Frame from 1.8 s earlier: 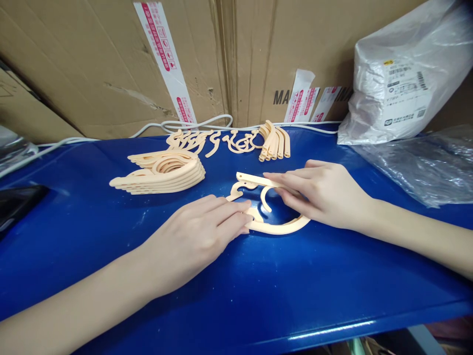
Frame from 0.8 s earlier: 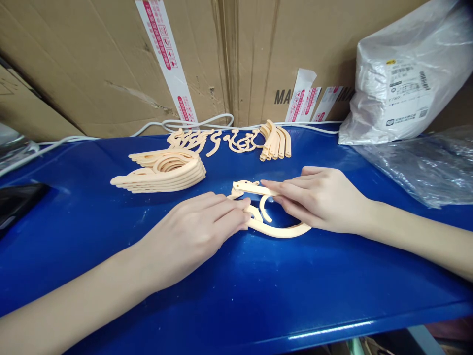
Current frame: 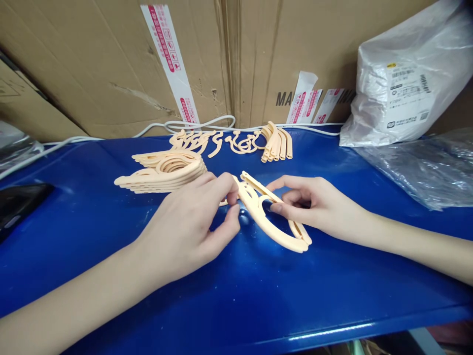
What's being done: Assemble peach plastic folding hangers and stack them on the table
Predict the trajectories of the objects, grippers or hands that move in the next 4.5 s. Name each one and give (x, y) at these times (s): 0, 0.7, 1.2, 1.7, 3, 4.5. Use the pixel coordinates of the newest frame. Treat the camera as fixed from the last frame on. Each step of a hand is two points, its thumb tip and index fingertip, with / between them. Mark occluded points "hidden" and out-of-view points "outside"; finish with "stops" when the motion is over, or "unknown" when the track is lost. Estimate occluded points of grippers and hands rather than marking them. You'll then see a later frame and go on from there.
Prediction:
peach folding hanger: (272, 214) (242, 211) (234, 205) (235, 205) (231, 202) (245, 197)
small peach plastic clip: hidden hidden (263, 200) (278, 218) (286, 182) (278, 187)
left hand: (236, 205)/(233, 211) (229, 202)/(228, 196) (232, 196)/(232, 194) (236, 196)/(227, 196) (232, 184)/(222, 190) (253, 205)/(248, 208)
right hand: (270, 210)/(263, 201) (275, 209)/(258, 201) (283, 196)/(273, 195) (288, 194)/(288, 197) (284, 187)/(295, 187) (285, 186)/(279, 191)

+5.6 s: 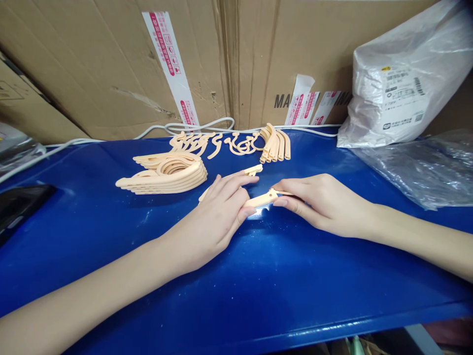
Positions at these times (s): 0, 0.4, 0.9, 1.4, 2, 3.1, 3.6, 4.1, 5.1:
peach folding hanger: (248, 197) (251, 196) (256, 196) (252, 195) (250, 197) (249, 202) (250, 204) (251, 207) (240, 225)
small peach plastic clip: (282, 193) (283, 194) (284, 197) (287, 194) (287, 193) (282, 203) (286, 208) (290, 214) (258, 234)
left hand: (250, 207)/(249, 217) (254, 208)/(252, 217) (256, 207)/(253, 216) (252, 207)/(249, 217) (251, 208)/(253, 214) (251, 213)/(250, 217) (252, 216)/(257, 213) (252, 213)/(250, 218) (232, 198)/(238, 185)
right hand: (274, 203)/(276, 206) (277, 202)/(279, 198) (279, 203)/(285, 199) (274, 201)/(282, 204) (271, 203)/(288, 204) (273, 209)/(285, 203) (273, 212)/(288, 205) (279, 219)/(288, 216) (280, 273)/(267, 258)

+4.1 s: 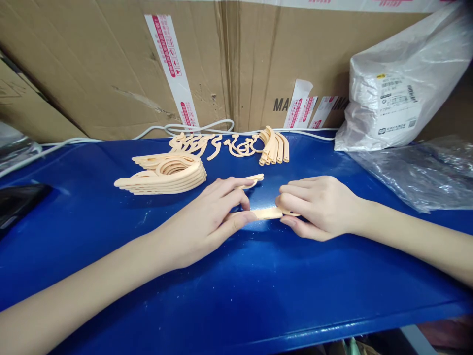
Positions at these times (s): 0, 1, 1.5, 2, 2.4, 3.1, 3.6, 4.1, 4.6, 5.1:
peach folding hanger: (251, 207) (241, 225) (240, 217) (240, 212) (271, 225) (273, 229) (278, 228) (260, 203) (260, 208) (254, 202)
small peach plastic clip: (290, 214) (258, 234) (262, 225) (252, 218) (246, 213) (247, 218) (250, 226) (239, 209) (239, 215) (237, 211)
left hand: (252, 213)/(251, 219) (232, 199)/(239, 186) (235, 203)/(245, 193) (214, 202)/(246, 193) (220, 200)/(250, 188) (245, 233)/(263, 191) (259, 243)/(265, 197) (256, 231)/(248, 176) (251, 240)/(255, 183) (252, 228)/(250, 175)
right hand: (279, 219)/(287, 216) (280, 272)/(267, 257) (288, 246)/(264, 244) (287, 227)/(268, 226) (286, 200)/(277, 209) (277, 205)/(272, 209) (273, 197)/(271, 197) (276, 195)/(272, 177) (275, 200)/(270, 183) (274, 210)/(283, 207)

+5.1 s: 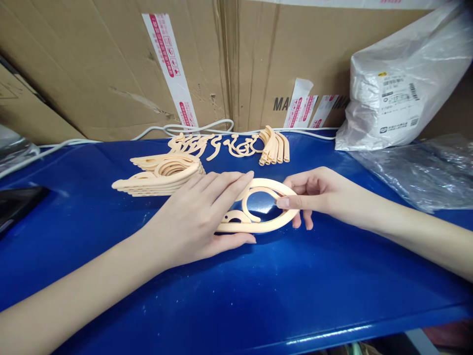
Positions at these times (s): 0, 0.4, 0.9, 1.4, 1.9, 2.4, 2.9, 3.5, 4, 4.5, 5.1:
peach folding hanger: (255, 206) (252, 207) (250, 209) (245, 208) (148, 152) (163, 159) (168, 159) stops
small peach plastic clip: (236, 215) (233, 214) (232, 216) (231, 223) hidden hidden hidden hidden hidden hidden hidden
left hand: (253, 233)/(250, 177) (256, 245)/(250, 176) (253, 240)/(250, 179) (238, 225)/(255, 181) (146, 165)/(151, 129) (158, 174)/(165, 146) (166, 173)/(171, 143) stops
right hand: (275, 214)/(285, 211) (273, 216)/(275, 214) (270, 215)/(274, 216) (275, 206)/(272, 210) (278, 182)/(272, 185) (279, 184)/(274, 187) (282, 185)/(276, 188) stops

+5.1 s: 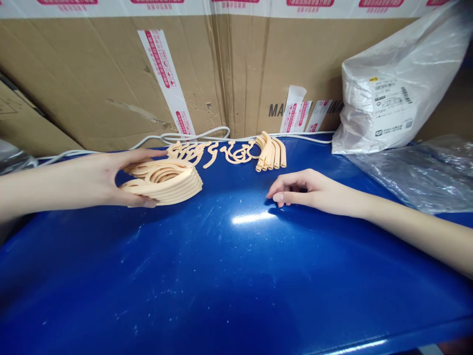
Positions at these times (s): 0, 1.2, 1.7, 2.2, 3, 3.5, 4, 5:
pair of curved peach hanger arms: (279, 151) (279, 151) (279, 151) (280, 150) (280, 151) (290, 148) (288, 130) (255, 223)
left hand: (158, 191)/(163, 151) (244, 249)/(259, 217) (242, 251)/(255, 217) (238, 251)/(249, 218) (239, 251)/(250, 218) (238, 251)/(250, 219) (235, 249)/(248, 214) (229, 234)/(234, 224)
right hand: (273, 201)/(268, 202) (290, 166)/(279, 160) (289, 167)/(280, 163) (284, 170)/(277, 160) (282, 172)/(276, 164) (295, 158)/(300, 155) (305, 148)/(300, 144) (276, 231)/(265, 230)

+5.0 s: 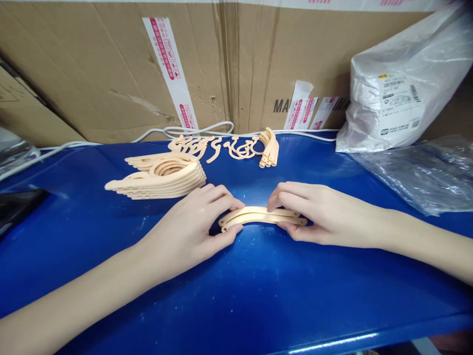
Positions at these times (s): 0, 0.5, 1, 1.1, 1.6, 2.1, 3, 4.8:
left hand: (240, 224)/(244, 215) (242, 229)/(246, 221) (243, 231)/(245, 221) (243, 233)/(244, 221) (244, 235)/(244, 221) (254, 238)/(250, 205) (226, 124)/(224, 116) unknown
right hand: (286, 222)/(275, 221) (291, 231)/(280, 225) (291, 233)/(281, 224) (290, 234)/(281, 224) (286, 236)/(280, 222) (281, 210)/(269, 202) (286, 194)/(266, 181) (285, 204)/(268, 186)

